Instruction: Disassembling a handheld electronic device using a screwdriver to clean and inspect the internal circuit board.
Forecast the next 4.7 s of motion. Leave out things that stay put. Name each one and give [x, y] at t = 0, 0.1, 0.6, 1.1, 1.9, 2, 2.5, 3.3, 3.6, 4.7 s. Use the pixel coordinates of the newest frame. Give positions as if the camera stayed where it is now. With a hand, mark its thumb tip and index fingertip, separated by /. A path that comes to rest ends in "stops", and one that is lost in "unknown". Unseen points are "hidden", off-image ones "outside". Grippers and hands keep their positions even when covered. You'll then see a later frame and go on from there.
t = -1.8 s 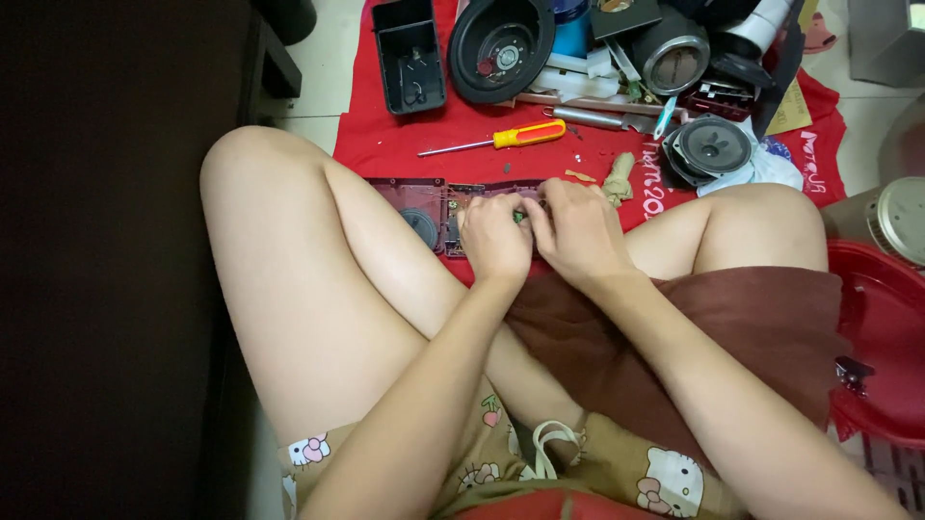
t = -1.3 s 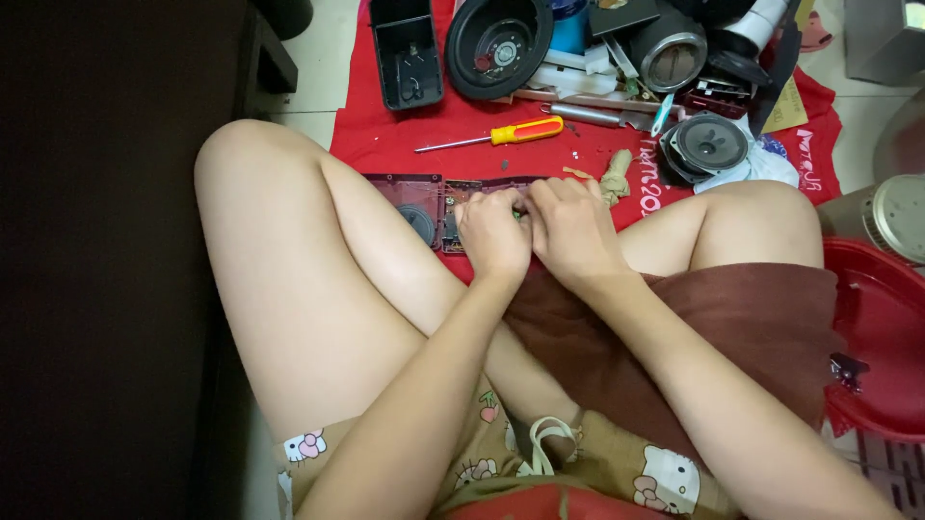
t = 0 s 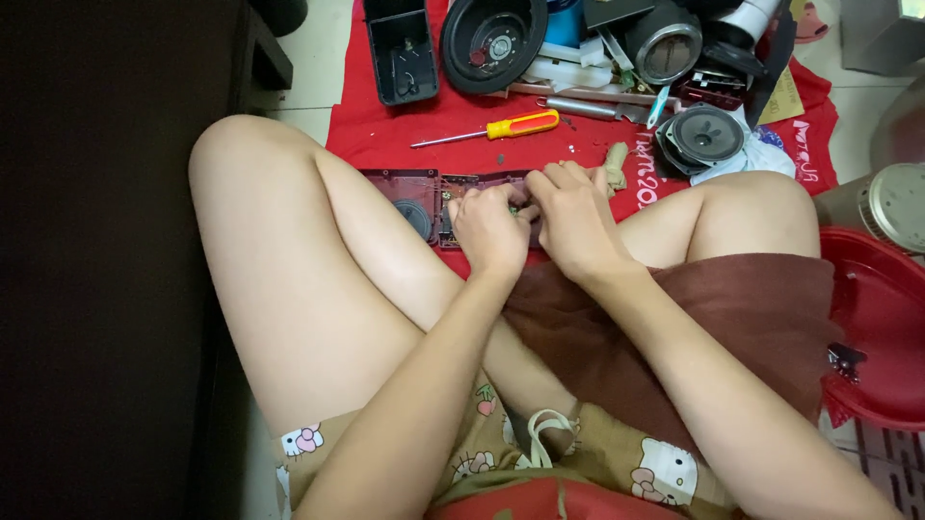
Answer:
small black precision screwdriver: [523, 192] [523, 193] [525, 189] [543, 191] [572, 179] [577, 177] [596, 169] [608, 171] [608, 174] [547, 191]
left hand: [530, 213]/[523, 205] [526, 212]/[521, 207] [522, 209]/[523, 207] [513, 224]/[501, 205] [519, 214]/[511, 207] [512, 202]/[508, 202] [511, 196]/[509, 194] [519, 232]/[514, 203] [517, 211]/[513, 204] [520, 208]/[501, 197]
right hand: [532, 197]/[534, 202] [530, 201]/[531, 203] [523, 198]/[528, 196] [535, 199]/[539, 188] [568, 173]/[566, 173] [570, 172]/[568, 172] [585, 164]/[580, 166] [595, 163]/[587, 166] [598, 164]/[587, 173] [523, 207]/[525, 202]

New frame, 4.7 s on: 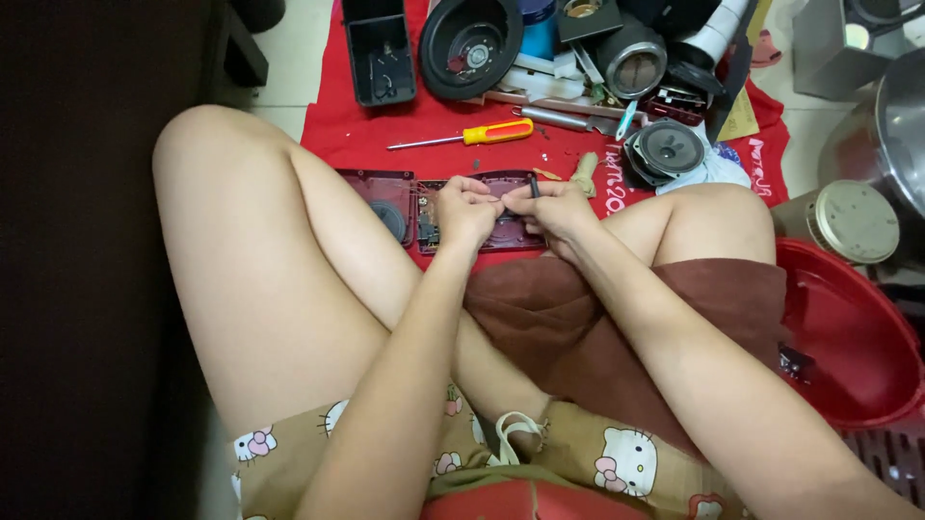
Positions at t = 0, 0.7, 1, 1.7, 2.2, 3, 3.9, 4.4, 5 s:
small black precision screwdriver: [533, 189] [422, 49] [416, 56] [538, 196] [521, 198] [525, 192] [511, 202] [504, 204] [531, 193]
left hand: [505, 205]/[486, 194] [484, 207]/[488, 205] [487, 197]/[485, 204] [474, 246]/[465, 227] [488, 268]/[466, 217] [478, 248]/[470, 207] [470, 231]/[463, 210] [475, 234]/[467, 210] [473, 238]/[467, 209]
right hand: [509, 204]/[511, 199] [401, 71]/[404, 72] [402, 75]/[399, 78] [519, 182]/[521, 206] [505, 187]/[500, 192] [513, 179]/[505, 189] [495, 188]/[489, 185] [487, 195]/[485, 189] [518, 179]/[507, 183]

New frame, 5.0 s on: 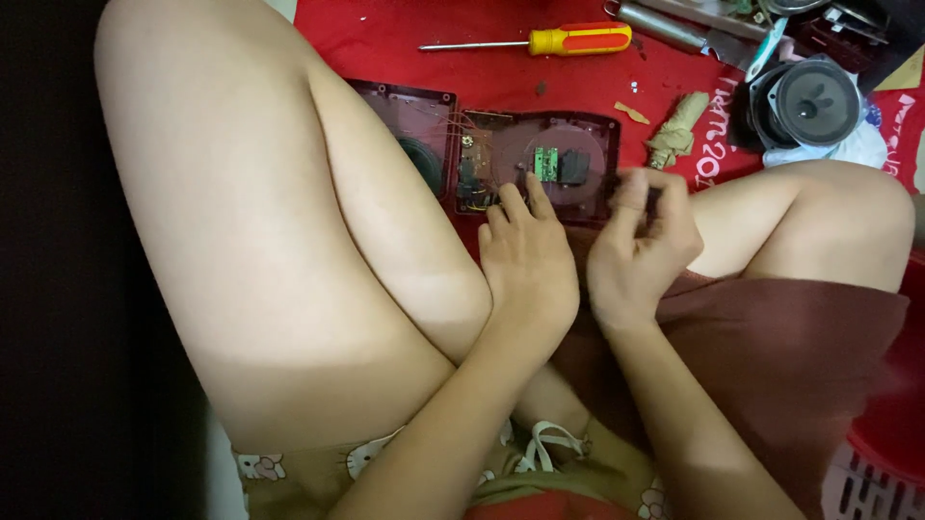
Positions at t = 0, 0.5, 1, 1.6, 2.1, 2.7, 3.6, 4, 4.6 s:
small black precision screwdriver: [650, 202] [625, 199] [626, 197] hidden hidden hidden [583, 196] [577, 193] [584, 205]
left hand: [532, 220]/[527, 173] [533, 222]/[526, 174] [533, 222]/[528, 174] [537, 225]/[529, 177] [537, 225]/[531, 178] [536, 222]/[532, 177] [588, 210]/[589, 185] [591, 197]/[587, 204] [582, 208]/[588, 214]
right hand: [636, 176]/[615, 175] [613, 176]/[596, 189] [610, 173]/[598, 187] [607, 174]/[594, 191] [599, 182]/[612, 201] [592, 175]/[614, 205] [580, 203]/[602, 206] [588, 194]/[615, 207] [605, 205]/[604, 205]

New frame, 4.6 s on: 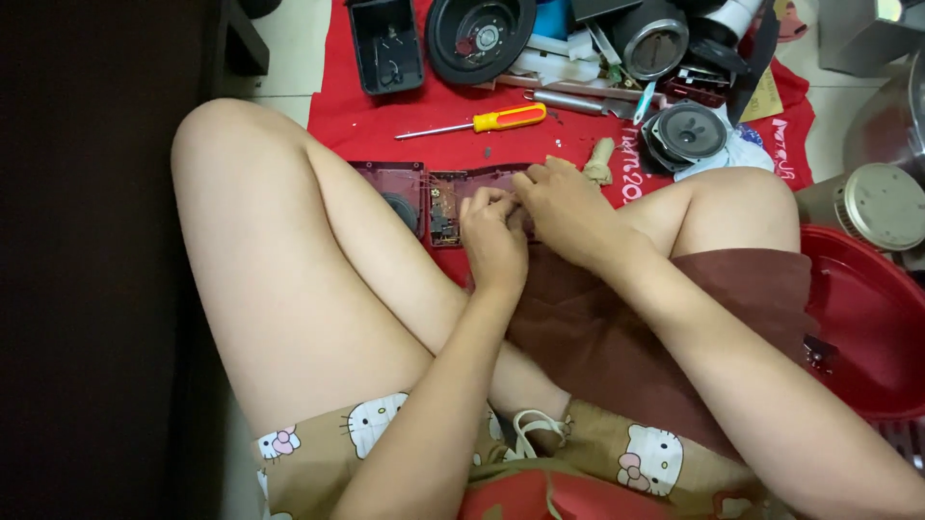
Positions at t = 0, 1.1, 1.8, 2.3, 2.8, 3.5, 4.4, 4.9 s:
small black precision screwdriver: [516, 199] [517, 206] [519, 205] [513, 204] [514, 206] [516, 206] [556, 191] [564, 186]
left hand: [523, 210]/[528, 212] [524, 212]/[529, 210] [527, 214]/[522, 206] [514, 212]/[517, 209] [512, 214]/[516, 210] [516, 212]/[516, 210] [514, 221]/[504, 218] [512, 218]/[506, 217]
right hand: [529, 195]/[531, 197] [522, 191]/[548, 200] [526, 194]/[529, 200] [513, 198]/[520, 202] [512, 195]/[526, 205] [518, 191]/[540, 197] [552, 185]/[551, 187] [554, 183]/[552, 185]

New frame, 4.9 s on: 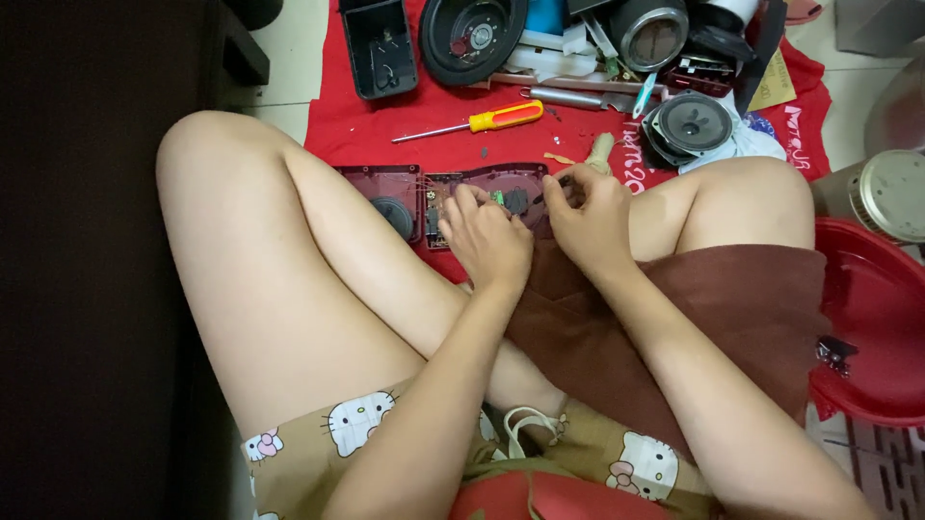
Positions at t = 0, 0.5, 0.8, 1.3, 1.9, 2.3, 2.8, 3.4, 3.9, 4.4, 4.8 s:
small black precision screwdriver: [561, 186] [563, 184] [561, 187] [562, 185] [546, 193] hidden hidden hidden [527, 192] [589, 170] [589, 170]
left hand: [511, 219]/[505, 219] [516, 224]/[503, 220] [510, 221]/[501, 218] [506, 225]/[505, 221] [512, 224]/[507, 226] [514, 221]/[508, 222] [510, 207]/[499, 218] [517, 212]/[514, 210] [524, 225]/[499, 217] [524, 232]/[500, 221] [493, 225]/[489, 209]
right hand: [550, 183]/[549, 186] [553, 180]/[550, 184] [551, 181]/[551, 185] [552, 180]/[549, 184] [535, 193]/[533, 191] [519, 191]/[533, 203] [512, 199]/[522, 201] [514, 204]/[507, 186] [524, 196]/[530, 193] [573, 171]/[581, 167] [577, 167]/[585, 164]

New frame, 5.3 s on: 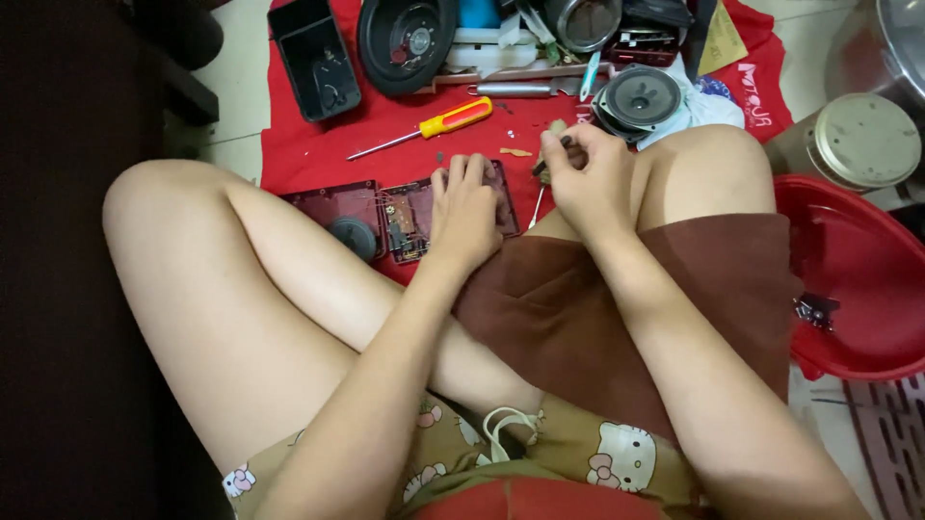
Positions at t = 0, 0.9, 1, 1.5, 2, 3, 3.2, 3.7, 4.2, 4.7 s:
small black precision screwdriver: [551, 155] [560, 150] [560, 151] [566, 150] [579, 168] [482, 170] [476, 171] [473, 170] [470, 171] hidden
left hand: [495, 228]/[498, 221] [493, 229]/[500, 224] [494, 228]/[499, 226] [496, 210]/[495, 204] [349, 100]/[340, 87] [473, 271]/[441, 206] [480, 270]/[463, 209] [492, 269]/[474, 207] stops
right hand: [544, 137]/[547, 148] [558, 131]/[558, 144] [558, 131]/[558, 143] [570, 131]/[569, 140] [570, 145]/[570, 162] [461, 166]/[465, 170] [456, 164]/[460, 169] [455, 166]/[457, 171] [455, 169]/[453, 173] [458, 164]/[498, 180]

